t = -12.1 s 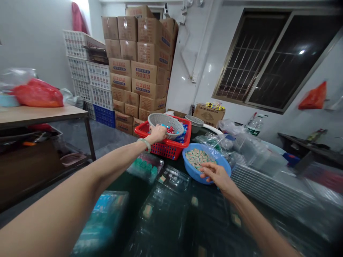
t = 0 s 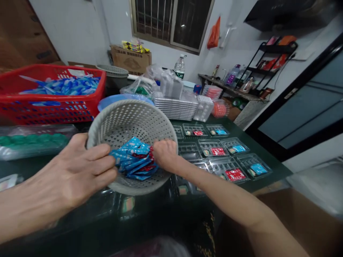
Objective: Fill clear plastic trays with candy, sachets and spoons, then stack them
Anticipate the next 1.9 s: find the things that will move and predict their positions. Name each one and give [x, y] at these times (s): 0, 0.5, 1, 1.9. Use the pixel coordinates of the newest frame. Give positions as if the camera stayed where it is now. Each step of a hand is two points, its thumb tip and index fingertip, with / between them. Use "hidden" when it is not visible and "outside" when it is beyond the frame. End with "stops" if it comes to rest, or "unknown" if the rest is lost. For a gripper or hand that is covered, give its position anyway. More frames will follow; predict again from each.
grey plastic colander: [133, 146] [122, 144] [112, 143] [131, 149]
red sachet: [152, 153] [171, 124] [172, 135] [176, 136]
right hand: [153, 152]/[155, 150] [174, 123]/[173, 120] [179, 133]/[178, 134] [155, 155]/[153, 152]

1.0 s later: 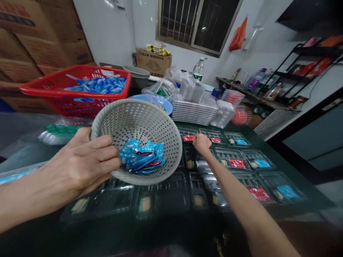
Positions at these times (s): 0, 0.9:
grey plastic colander: [137, 141] [155, 151]
red sachet: [188, 138] [194, 141]
left hand: [121, 167]/[111, 171] [138, 170]/[125, 179]
right hand: [196, 137]/[195, 138] [172, 157]/[169, 154]

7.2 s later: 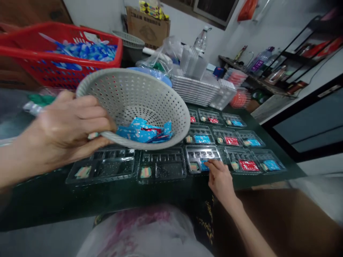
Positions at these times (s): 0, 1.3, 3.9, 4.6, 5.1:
grey plastic colander: [134, 109] hidden hidden hidden [84, 100]
blue sachet: hidden hidden [94, 103] [160, 115] [156, 116]
right hand: [212, 171]/[204, 165] [182, 167]/[181, 168] [112, 106]/[109, 105] [166, 112]/[163, 113] [127, 102]/[125, 99]

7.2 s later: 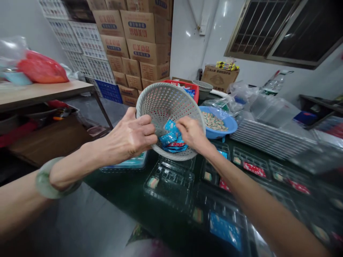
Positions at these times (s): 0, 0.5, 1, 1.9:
grey plastic colander: [170, 121] [150, 111] [165, 125] [171, 130]
blue sachet: [171, 131] [184, 157] [186, 165] hidden
left hand: [155, 139]/[144, 144] [138, 135]/[130, 135] [149, 143]/[138, 149] [156, 150]/[143, 152]
right hand: [180, 125]/[177, 130] [188, 152]/[185, 155] [194, 142]/[188, 135] [182, 157]/[181, 161]

